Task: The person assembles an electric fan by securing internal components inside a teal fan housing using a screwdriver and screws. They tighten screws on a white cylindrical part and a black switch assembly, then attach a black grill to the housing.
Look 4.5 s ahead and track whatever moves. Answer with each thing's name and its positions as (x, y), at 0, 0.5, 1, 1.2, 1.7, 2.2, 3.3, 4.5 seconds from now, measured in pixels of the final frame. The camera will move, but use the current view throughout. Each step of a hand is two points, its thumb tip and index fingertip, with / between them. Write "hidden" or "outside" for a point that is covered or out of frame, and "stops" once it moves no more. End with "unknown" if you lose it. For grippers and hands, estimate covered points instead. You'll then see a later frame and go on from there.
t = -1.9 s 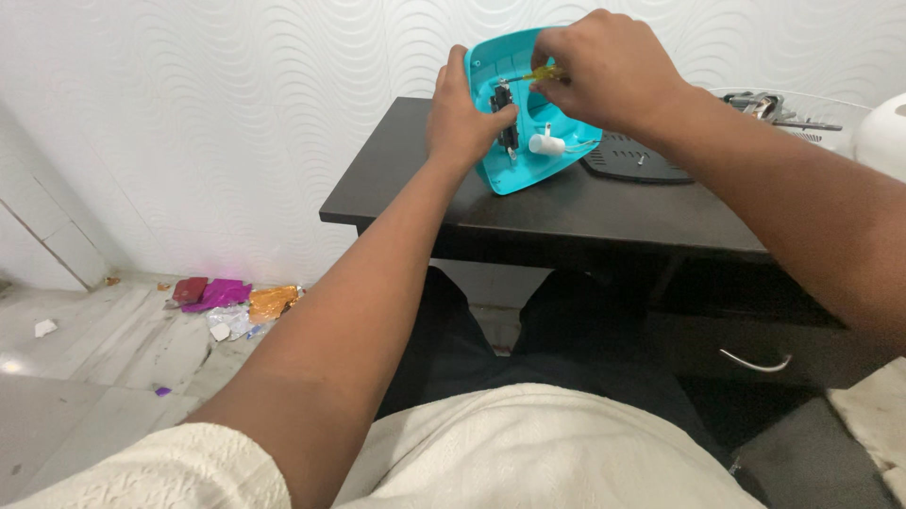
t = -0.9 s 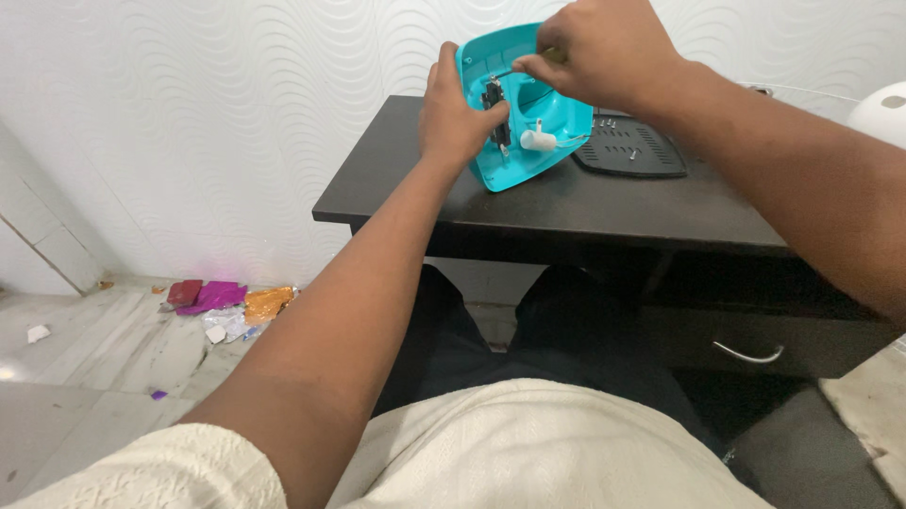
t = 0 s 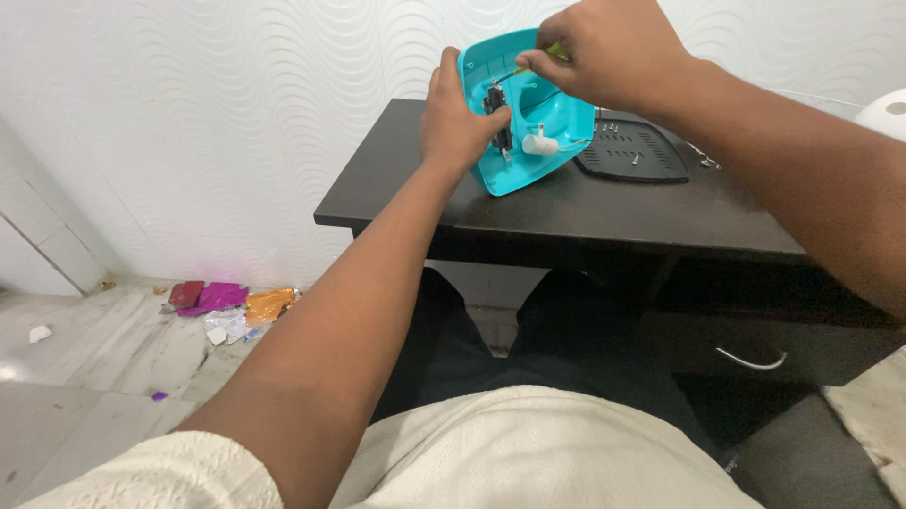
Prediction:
yellow screwdriver: (546, 57) (539, 65) (535, 62) (527, 74) (536, 61) (537, 61) (539, 73) (531, 74)
right hand: (535, 74)/(549, 41) (538, 79)/(547, 46) (538, 73)/(545, 43) (532, 67)/(560, 59) (522, 66)/(545, 54) (526, 78)/(551, 62) (540, 92)/(538, 67) (543, 88)/(536, 60)

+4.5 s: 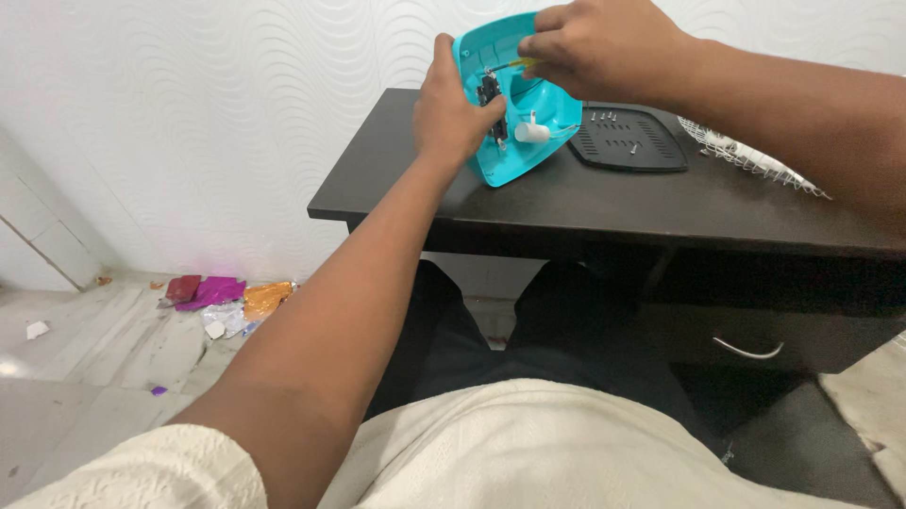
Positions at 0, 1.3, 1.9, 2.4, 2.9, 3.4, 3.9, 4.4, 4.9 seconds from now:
yellow screwdriver: (527, 61) (529, 65) (516, 67) (637, 61) (672, 130) (671, 133) stops
small silver screw: (633, 148) (633, 148) (633, 148) (633, 148) (633, 148) (634, 137) (632, 124) (503, 129) (498, 128)
left hand: (501, 101)/(456, 46) (499, 103)/(450, 38) (497, 103)/(446, 38) (498, 105)/(447, 60) (492, 128)/(461, 87) (496, 146)/(461, 88) (490, 138)/(463, 92) (497, 138)/(463, 93) (498, 139)/(465, 98)
right hand: (539, 76)/(532, 46) (523, 74)/(539, 63) (514, 59)/(526, 84) (646, 65)/(634, 85) (675, 140)/(674, 130) (634, 145)/(637, 135) (622, 135)/(629, 130) (503, 138)/(506, 134) (503, 136)/(505, 129)

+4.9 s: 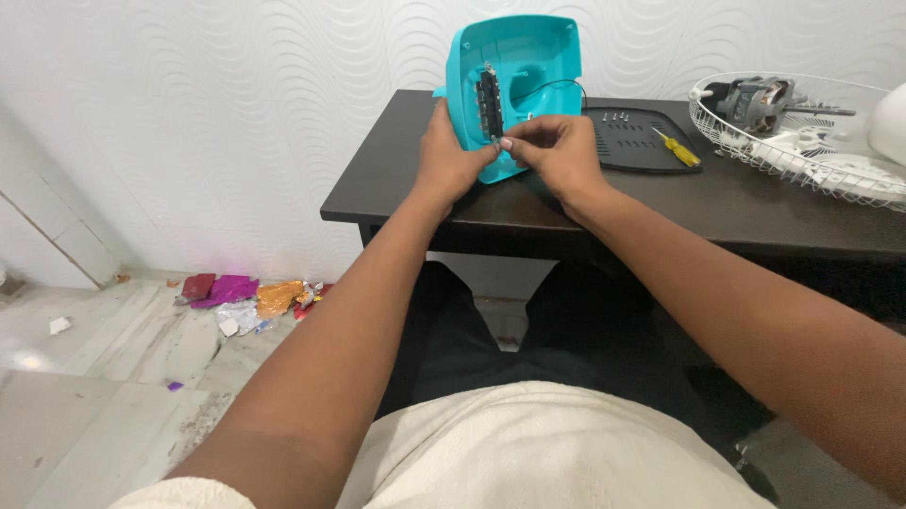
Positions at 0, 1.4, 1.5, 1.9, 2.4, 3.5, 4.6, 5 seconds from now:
yellow screwdriver: (677, 148) (677, 148) (677, 148) (677, 148) (677, 148) (677, 148) (634, 110) (557, 152)
right hand: (507, 144)/(509, 137) (504, 148)/(504, 145) (505, 147)/(504, 142) (507, 147)/(504, 139) (504, 148)/(503, 138) (503, 152)/(507, 142) (640, 120)/(640, 113) (567, 160)/(552, 145)

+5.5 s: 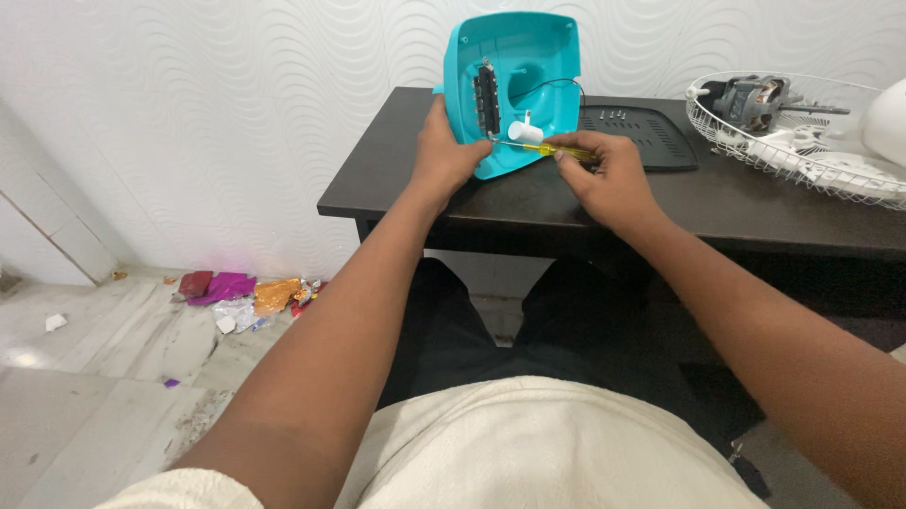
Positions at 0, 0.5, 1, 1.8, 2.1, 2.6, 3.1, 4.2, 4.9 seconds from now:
right hand: (558, 157)/(548, 142) (559, 155)/(549, 137) (538, 153)/(549, 146) (531, 149)/(547, 123) (525, 142)/(553, 138) (527, 147)/(546, 129) stops

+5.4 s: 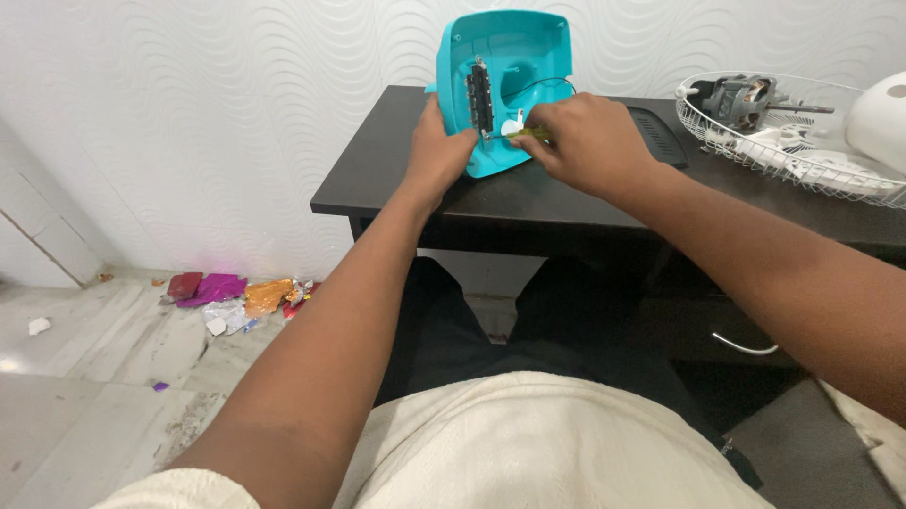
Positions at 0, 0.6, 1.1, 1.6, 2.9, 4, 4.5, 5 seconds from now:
yellow screwdriver: (531, 133) (529, 137) (525, 136) (522, 136) (512, 138) (508, 139) (506, 127) (517, 55)
left hand: (471, 131)/(459, 98) (471, 122)/(460, 97) (472, 119)/(457, 99) (467, 119)/(457, 104) (459, 111)/(454, 112) (457, 109)/(449, 112) (450, 99)/(445, 112) (448, 85)/(448, 99)
right hand: (515, 148)/(536, 135) (518, 145)/(534, 133) (517, 148)/(523, 127) (516, 154)/(523, 137) (509, 133)/(516, 149) (503, 136)/(515, 140) (511, 115)/(522, 127) (505, 61)/(511, 49)

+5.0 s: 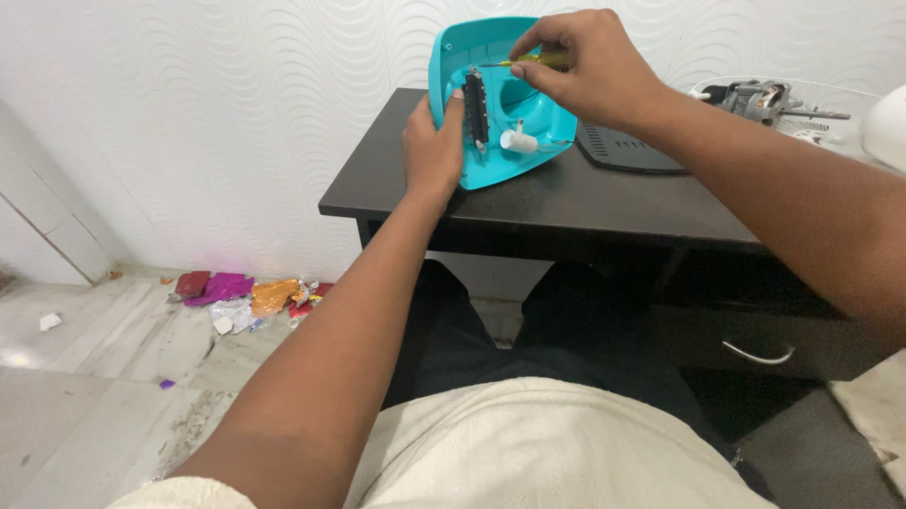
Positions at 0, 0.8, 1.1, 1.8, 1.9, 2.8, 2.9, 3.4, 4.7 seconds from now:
teal fan housing: (501, 100) (504, 102) (506, 101) (492, 96) (469, 91) (508, 92) stops
yellow screwdriver: (529, 61) (525, 71) (510, 65) (576, 113) (627, 142) (635, 177) (634, 179) (690, 125) (639, 142)
black slotted base plate: (623, 150) (623, 150) (623, 150) (623, 150) (619, 136) (629, 150) (627, 153) (650, 174) (639, 184)
left hand: (459, 89)/(459, 103) (470, 87)/(460, 93) (469, 88)/(462, 91) (474, 102)/(444, 94) (465, 102)/(420, 84) (520, 145)/(470, 53) (534, 180)/(546, 88) (587, 182)/(595, 143) (598, 157)/(591, 149)
right hand: (517, 66)/(523, 55) (509, 75)/(517, 67) (514, 60)/(521, 61) (573, 122)/(587, 118) (610, 162)/(631, 140) (621, 192)/(636, 175) (620, 196)/(633, 181) (663, 139)/(666, 148) (624, 157)/(625, 149)

